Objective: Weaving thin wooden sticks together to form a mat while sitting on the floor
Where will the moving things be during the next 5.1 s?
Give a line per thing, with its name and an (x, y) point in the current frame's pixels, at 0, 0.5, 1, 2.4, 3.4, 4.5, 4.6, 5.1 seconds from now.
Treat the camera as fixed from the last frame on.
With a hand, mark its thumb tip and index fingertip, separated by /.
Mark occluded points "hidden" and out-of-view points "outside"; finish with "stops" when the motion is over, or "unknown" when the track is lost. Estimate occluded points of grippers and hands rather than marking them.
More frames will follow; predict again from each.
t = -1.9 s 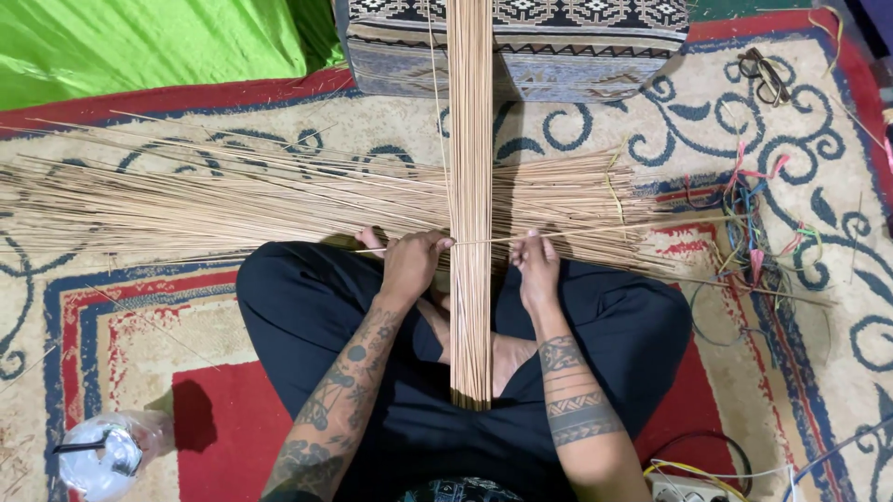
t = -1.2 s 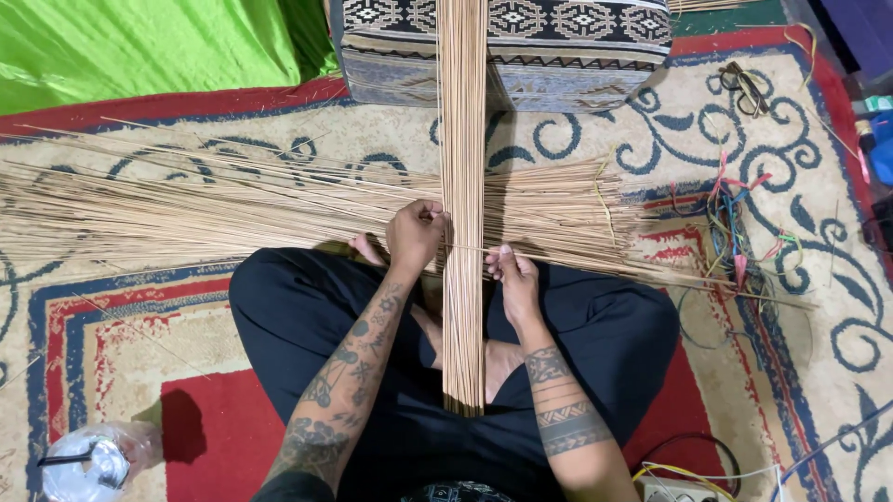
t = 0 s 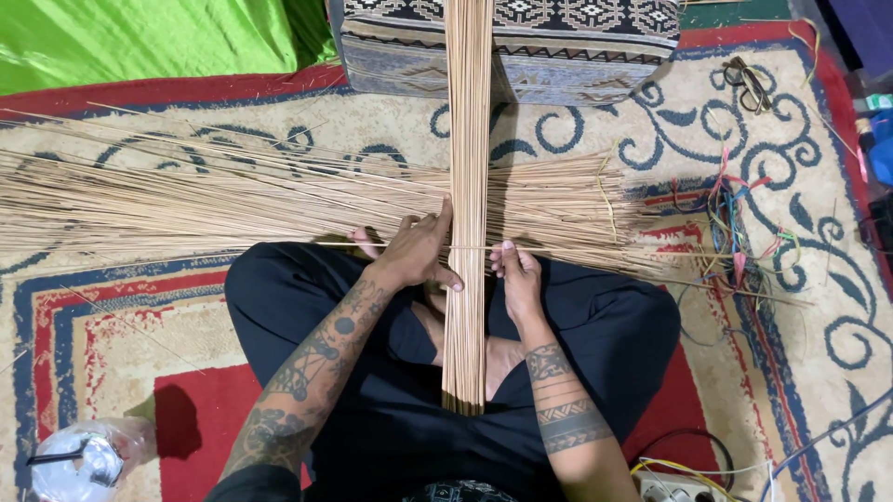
left hand: (463, 294)/(447, 202) (449, 176)/(455, 175) (431, 251)/(429, 249) (453, 240)/(436, 243) (493, 278)/(482, 226) (491, 277)/(478, 227) (491, 278)/(478, 226) (492, 281)/(486, 234)
right hand: (508, 242)/(493, 247) (505, 242)/(492, 249) (513, 240)/(501, 246) (547, 248)/(544, 244) (491, 245)/(503, 254) (487, 242)/(488, 247) (497, 244)/(497, 250) (541, 246)/(538, 250)

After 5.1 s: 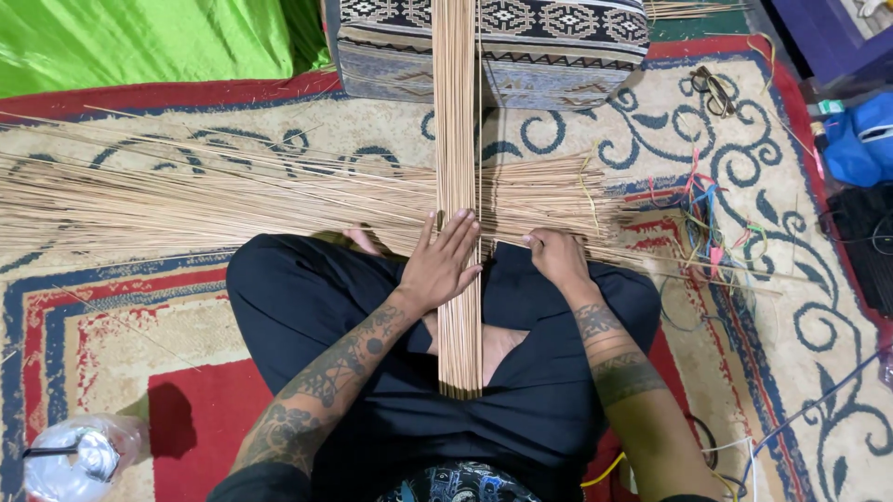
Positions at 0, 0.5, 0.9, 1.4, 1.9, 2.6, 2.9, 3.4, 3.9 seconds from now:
single thin wooden stick: (502, 237) (509, 237) (472, 241) (458, 216) (459, 223) (450, 217) (453, 235) (455, 189) (457, 247)
left hand: (485, 267)/(478, 224) (380, 213)/(325, 197) (411, 237)/(407, 236) (285, 196)/(287, 203) (416, 231)/(408, 233) (370, 224)/(359, 226) (378, 249)/(375, 244) (397, 184)/(401, 192) (401, 245)/(398, 257)
right hand: (530, 238)/(527, 242) (509, 243)/(515, 244) (486, 249)/(489, 241) (547, 232)/(543, 239) (501, 222)/(504, 231) (488, 215)/(495, 212) (514, 231)/(518, 240) (508, 195)/(508, 199) (511, 246)/(514, 255)

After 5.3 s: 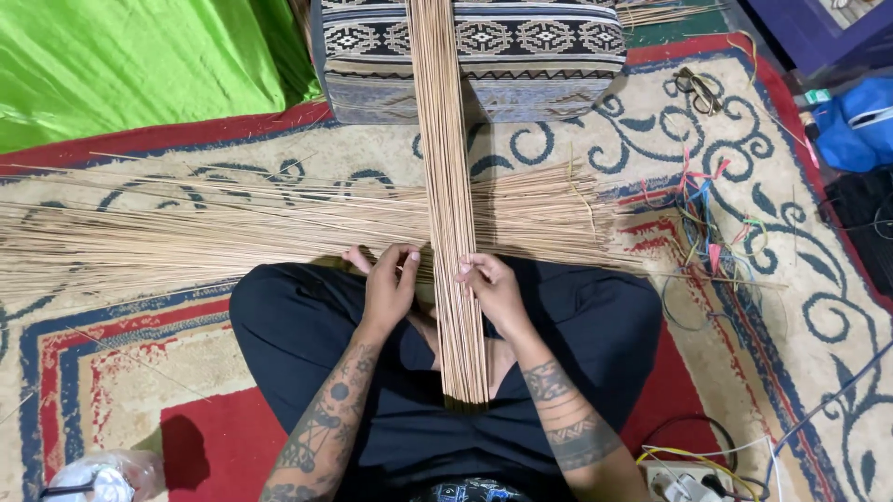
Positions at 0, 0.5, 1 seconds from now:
left hand: (414, 252)/(418, 249) (455, 283)/(459, 256) (465, 300)/(466, 278)
right hand: (464, 267)/(463, 257) (446, 301)/(455, 300) (515, 238)/(514, 237)

